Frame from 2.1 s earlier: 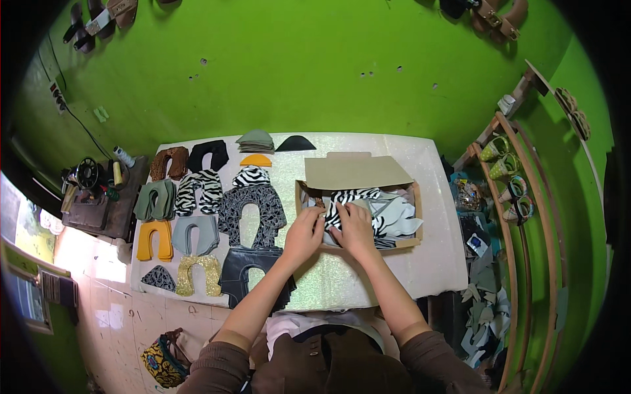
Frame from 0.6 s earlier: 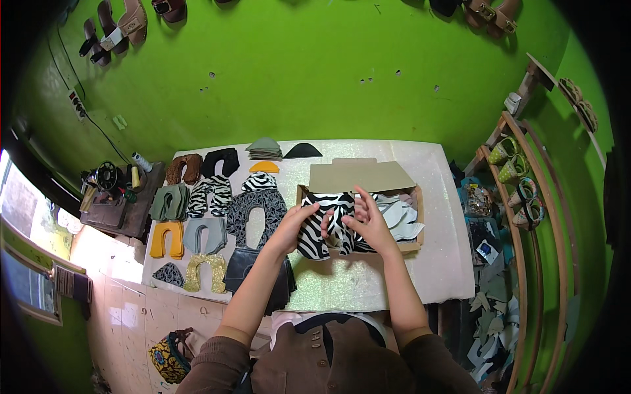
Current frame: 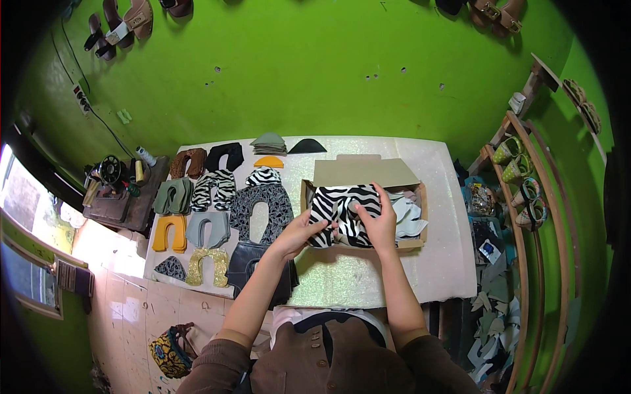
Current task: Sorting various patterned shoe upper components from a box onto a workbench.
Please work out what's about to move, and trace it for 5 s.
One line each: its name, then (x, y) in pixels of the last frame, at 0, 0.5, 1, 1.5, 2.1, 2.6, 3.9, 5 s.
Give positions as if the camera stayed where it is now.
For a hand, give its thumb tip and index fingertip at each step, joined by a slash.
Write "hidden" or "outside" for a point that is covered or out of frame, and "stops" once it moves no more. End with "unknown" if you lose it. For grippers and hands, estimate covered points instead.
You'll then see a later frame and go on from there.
zebra-print U-shaped shoe upper: (343, 209) (308, 208) (250, 210) (212, 188) (212, 188) (207, 184) (213, 187) (213, 187)
zebra-print U-shaped shoe upper: hidden (358, 214) (358, 214) (358, 214) (358, 214) (358, 214) (358, 214) (315, 210)
left hand: (326, 220)/(329, 213) (288, 222)/(291, 216) (236, 229)/(240, 222) (206, 205)/(205, 199) (206, 195)/(207, 191) (205, 197)/(201, 182) (289, 243)/(291, 228) (313, 211)/(316, 201)
right hand: (356, 207)/(370, 184) (330, 219)/(327, 207) (277, 222)/(276, 210) (232, 199)/(236, 189) (237, 191)/(243, 182) (228, 196)/(235, 183) (294, 249)/(289, 237) (335, 228)/(324, 216)

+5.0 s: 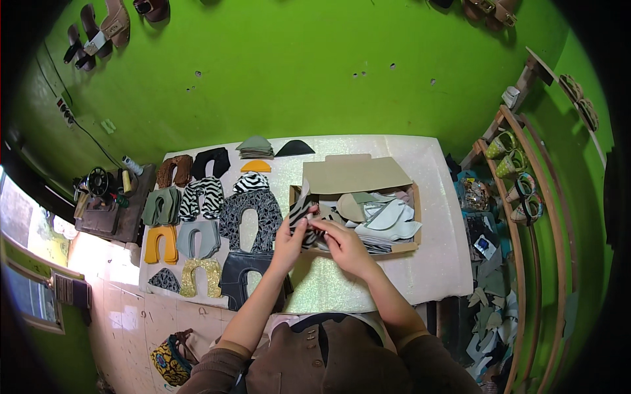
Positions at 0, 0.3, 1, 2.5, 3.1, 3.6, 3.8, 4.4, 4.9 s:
zebra-print U-shaped shoe upper: (306, 217) (297, 211) (295, 203) (311, 188) (310, 191) (320, 216) (314, 217) (253, 225) (215, 222)
left hand: (304, 219)/(307, 207) (290, 209)/(296, 201) (278, 206)/(283, 199) (279, 184)/(297, 181) (304, 192)/(313, 192) (326, 234)/(327, 225) (319, 232)/(322, 225) (239, 224)/(252, 224) (207, 239)/(212, 232)
right hand: (327, 236)/(316, 223) (352, 218)/(347, 209) (346, 197)/(347, 196) (368, 161)/(363, 156) (352, 192)/(369, 173) (338, 216)/(337, 194) (333, 215)/(336, 197) (276, 238)/(274, 225) (237, 233)/(235, 228)

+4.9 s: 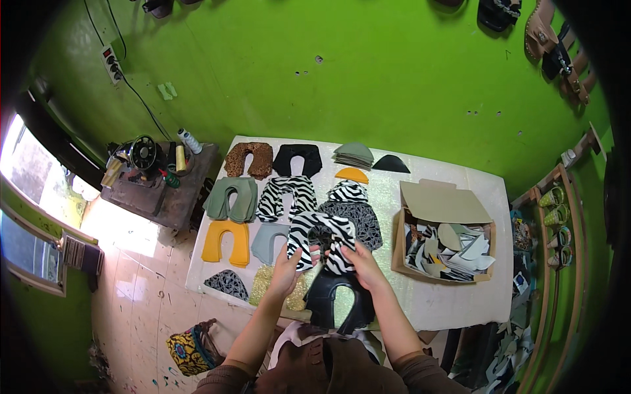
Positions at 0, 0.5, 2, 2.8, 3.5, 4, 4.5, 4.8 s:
zebra-print U-shaped shoe upper: (321, 234) (298, 222) (287, 190) (295, 192) (288, 194) stops
left hand: (300, 248)/(304, 240) (278, 234)/(281, 228) (282, 203)/(279, 190) (291, 203)/(287, 186) (389, 279)/(396, 270) (413, 260)/(411, 247) (426, 253)/(427, 247) (432, 250)/(435, 239)
right hand: (342, 248)/(337, 242) (318, 231)/(318, 226) (299, 200)/(304, 183) (296, 201)/(300, 186) (401, 281)/(398, 276) (419, 283)/(417, 273) (433, 272)/(434, 260) (450, 253)/(451, 242)

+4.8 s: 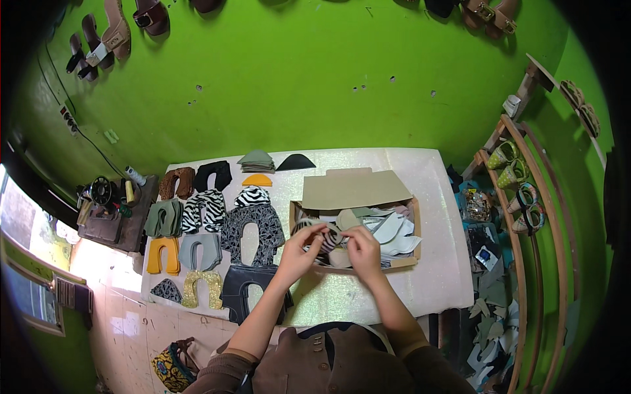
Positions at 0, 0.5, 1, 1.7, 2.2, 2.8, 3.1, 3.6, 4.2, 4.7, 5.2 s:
zebra-print U-shaped shoe upper: (331, 241) (317, 227) (313, 221) (301, 247) (254, 254) (212, 226) (206, 209) (205, 209) (211, 202) (209, 204) (203, 208)
left hand: (320, 238)/(325, 226) (309, 228)/(310, 214) (305, 221)/(288, 204) (280, 251)/(291, 247) (238, 262)/(244, 256) (202, 241)/(207, 236) (198, 226)/(201, 221) (198, 232)/(199, 221) (213, 217)/(210, 203) (211, 218)/(207, 203) (246, 234)/(242, 217)
right hand: (350, 240)/(347, 227) (324, 231)/(334, 218) (335, 224)/(330, 220) (319, 250)/(315, 243) (275, 264)/(281, 245) (237, 237)/(231, 227) (228, 220)/(222, 208) (227, 221)/(225, 207) (218, 212)/(221, 198) (215, 213)/(221, 198) (239, 230)/(240, 214)

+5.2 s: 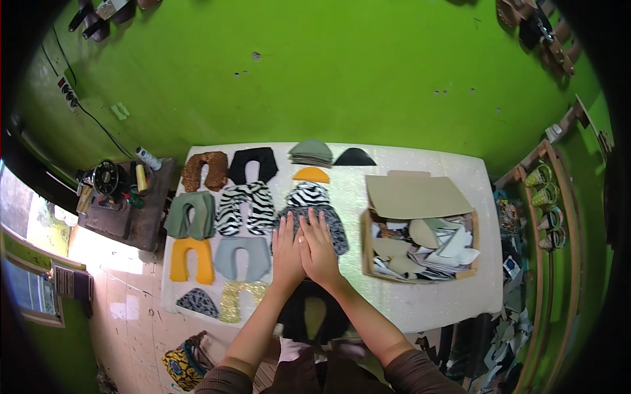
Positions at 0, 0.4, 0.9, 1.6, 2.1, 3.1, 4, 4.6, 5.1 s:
green half-moon leather pieces: hidden hidden hidden (417, 245) (429, 245) (404, 259) (403, 255) (386, 240) (399, 253)
left hand: (309, 241)/(302, 220) (376, 260)/(372, 246) (408, 251)/(407, 241) (413, 242)/(407, 231) (387, 248)/(382, 230) (397, 252)/(389, 227) (396, 262)/(392, 246) (371, 247)/(374, 235) (382, 250)/(389, 244)
right hand: (304, 239)/(304, 219) (379, 258)/(375, 247) (412, 240)/(421, 220) (432, 238)/(422, 236) (445, 242)/(437, 235) (416, 251)/(410, 249) (414, 252)/(412, 248) (424, 252)/(429, 242) (423, 251)/(419, 244)

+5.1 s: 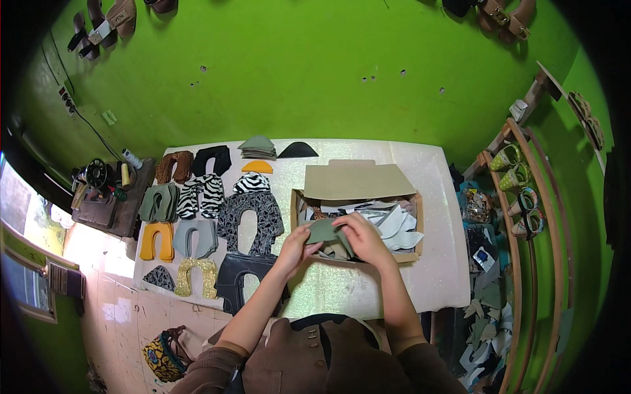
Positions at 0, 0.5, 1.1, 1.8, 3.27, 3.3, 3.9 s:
green half-moon leather pieces: (324, 231) (321, 241) (311, 221) (313, 225) (206, 255) (208, 249) (248, 145)
left hand: (308, 229)/(318, 224) (309, 231)/(320, 232) (299, 226)/(302, 219) (298, 228)/(303, 222) (206, 258)/(212, 253) (208, 252)/(213, 248) (248, 155)/(247, 152)
right hand: (346, 228)/(341, 221) (326, 240)/(323, 228) (339, 226)/(340, 220) (338, 228)/(342, 218) (231, 257)/(231, 253) (233, 252)/(233, 248) (272, 153)/(273, 148)

